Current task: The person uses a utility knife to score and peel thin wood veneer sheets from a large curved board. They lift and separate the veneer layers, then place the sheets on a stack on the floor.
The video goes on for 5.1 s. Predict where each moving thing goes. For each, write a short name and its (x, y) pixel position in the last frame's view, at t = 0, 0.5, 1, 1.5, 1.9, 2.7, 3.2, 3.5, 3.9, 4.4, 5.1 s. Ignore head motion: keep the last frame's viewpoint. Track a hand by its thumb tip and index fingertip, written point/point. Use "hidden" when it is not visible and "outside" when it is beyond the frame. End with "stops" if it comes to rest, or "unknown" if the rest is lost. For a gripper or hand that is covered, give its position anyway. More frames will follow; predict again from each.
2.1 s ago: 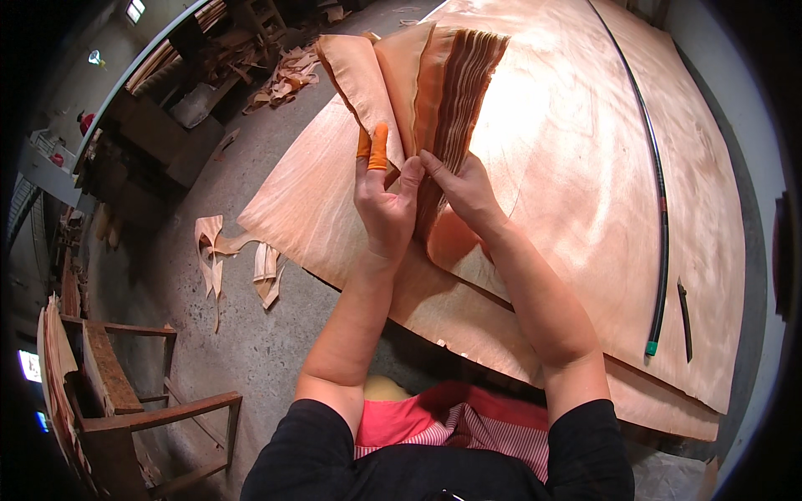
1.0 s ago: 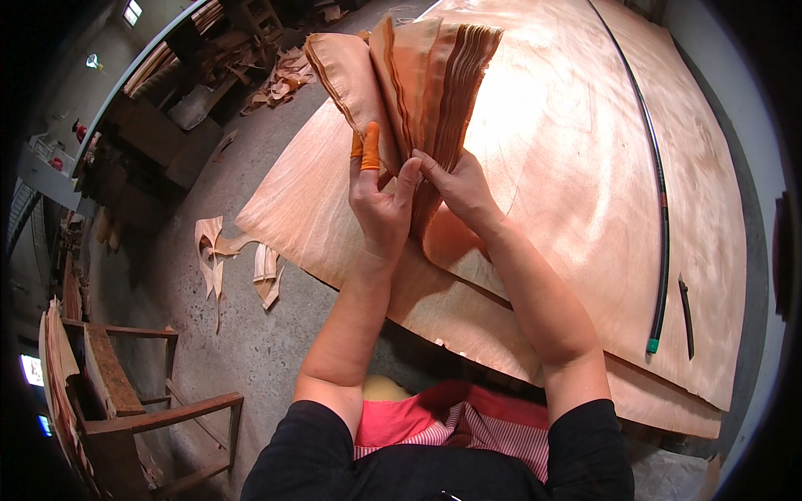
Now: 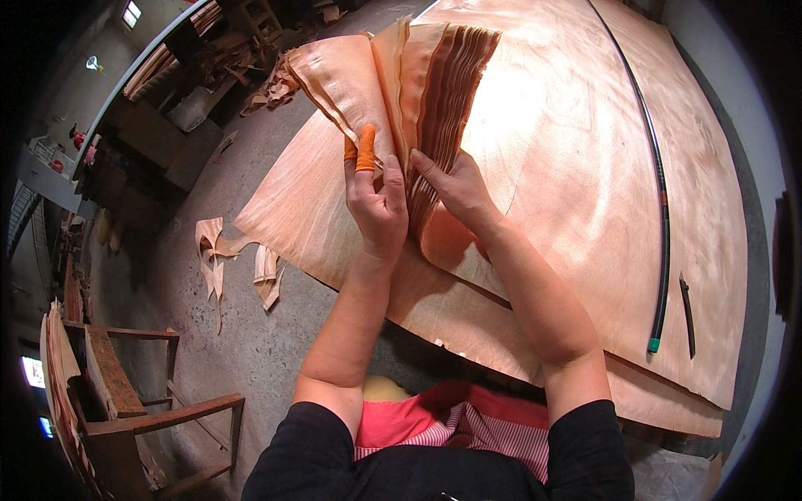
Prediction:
left hand: (391, 160)/(370, 133) (393, 157)/(371, 135) (383, 160)/(367, 135) (386, 161)/(370, 136) (384, 161)/(366, 136) (386, 160)/(364, 131) (416, 165)/(373, 134) (414, 165)/(372, 133) (410, 163)/(374, 134) (403, 160)/(368, 131) (404, 160)/(372, 132)

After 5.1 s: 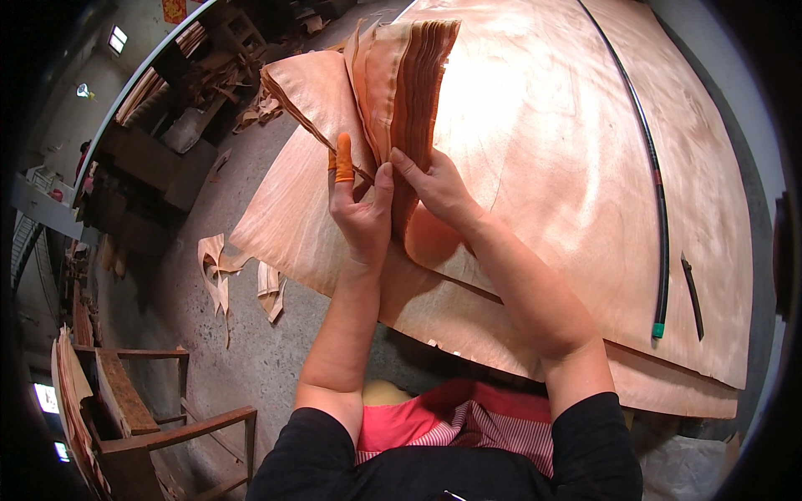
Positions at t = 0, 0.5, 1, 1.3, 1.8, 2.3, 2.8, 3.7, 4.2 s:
left hand: (383, 165)/(350, 141) (371, 167)/(349, 142) (393, 170)/(354, 142) (396, 170)/(352, 141) (372, 170)/(345, 142) (378, 170)/(355, 142) (368, 174)/(351, 141) (388, 169)/(359, 142) (388, 169)/(359, 140)

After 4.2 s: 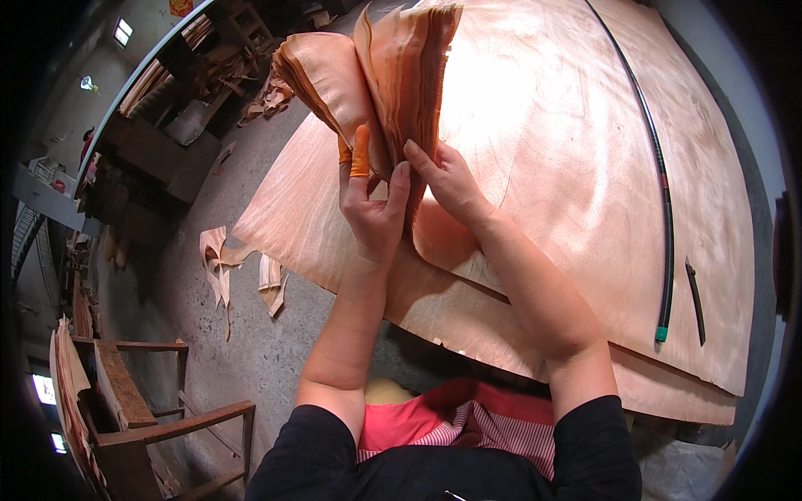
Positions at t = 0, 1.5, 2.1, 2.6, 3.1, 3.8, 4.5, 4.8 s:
left hand: (396, 164)/(367, 133) (393, 165)/(359, 134) (387, 165)/(357, 133) (375, 170)/(354, 133) (395, 168)/(362, 135) (396, 167)/(361, 135) (378, 170)/(359, 131) (401, 168)/(365, 134)

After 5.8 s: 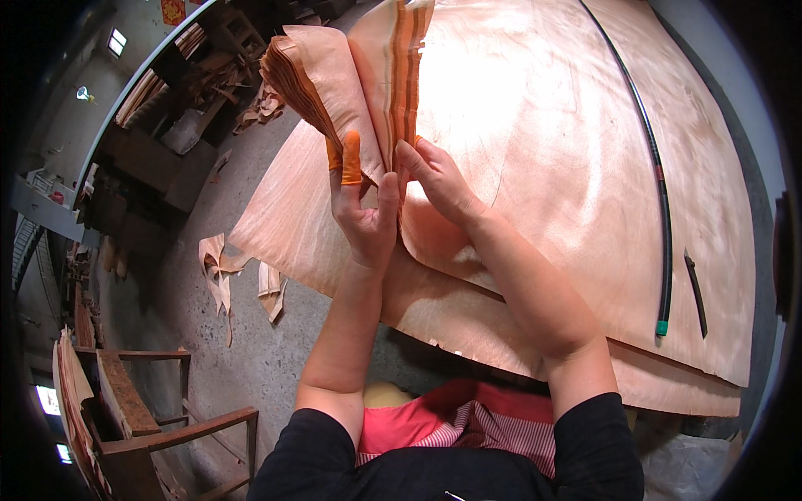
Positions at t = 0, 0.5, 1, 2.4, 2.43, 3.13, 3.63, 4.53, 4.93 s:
stack of thin wood veneer sheets: (363, 90) (361, 90) (361, 91) (363, 89) (364, 85) (374, 81) (434, 118) (373, 105) (365, 103)
left hand: (385, 173)/(355, 139) (388, 169)/(353, 137) (377, 170)/(348, 138) (400, 172)/(362, 136) (403, 171)/(365, 134) (413, 169)/(372, 132) (415, 195)/(407, 132) (358, 145)/(348, 129) (338, 152)/(318, 127)
right hand: (397, 146)/(383, 145) (398, 145)/(382, 138) (404, 142)/(384, 136) (412, 140)/(393, 138) (415, 139)/(395, 138) (431, 134)/(414, 129) (434, 122)/(429, 124) (366, 135)/(368, 133) (369, 132)/(371, 131)

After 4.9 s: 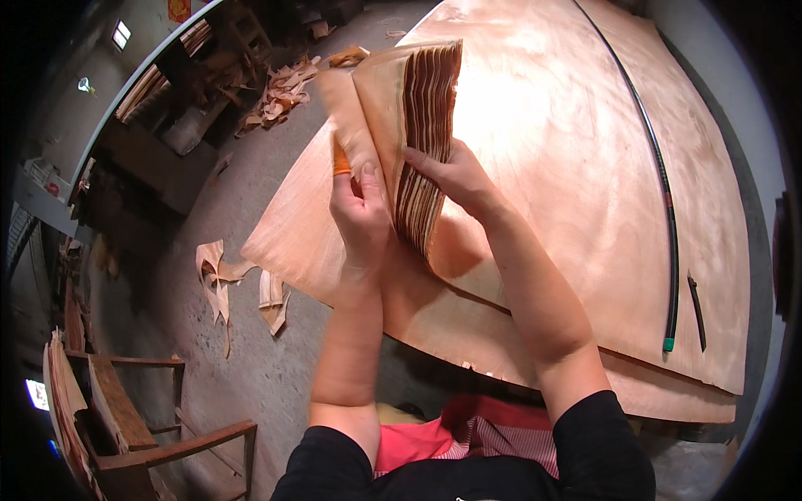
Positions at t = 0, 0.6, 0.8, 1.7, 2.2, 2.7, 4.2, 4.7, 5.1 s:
left hand: (370, 168)/(348, 139) (393, 161)/(365, 132) (382, 162)/(366, 136) (382, 164)/(359, 135) (389, 163)/(365, 135) (364, 171)/(353, 129) (384, 164)/(363, 139) (388, 162)/(363, 140) (378, 164)/(363, 143)

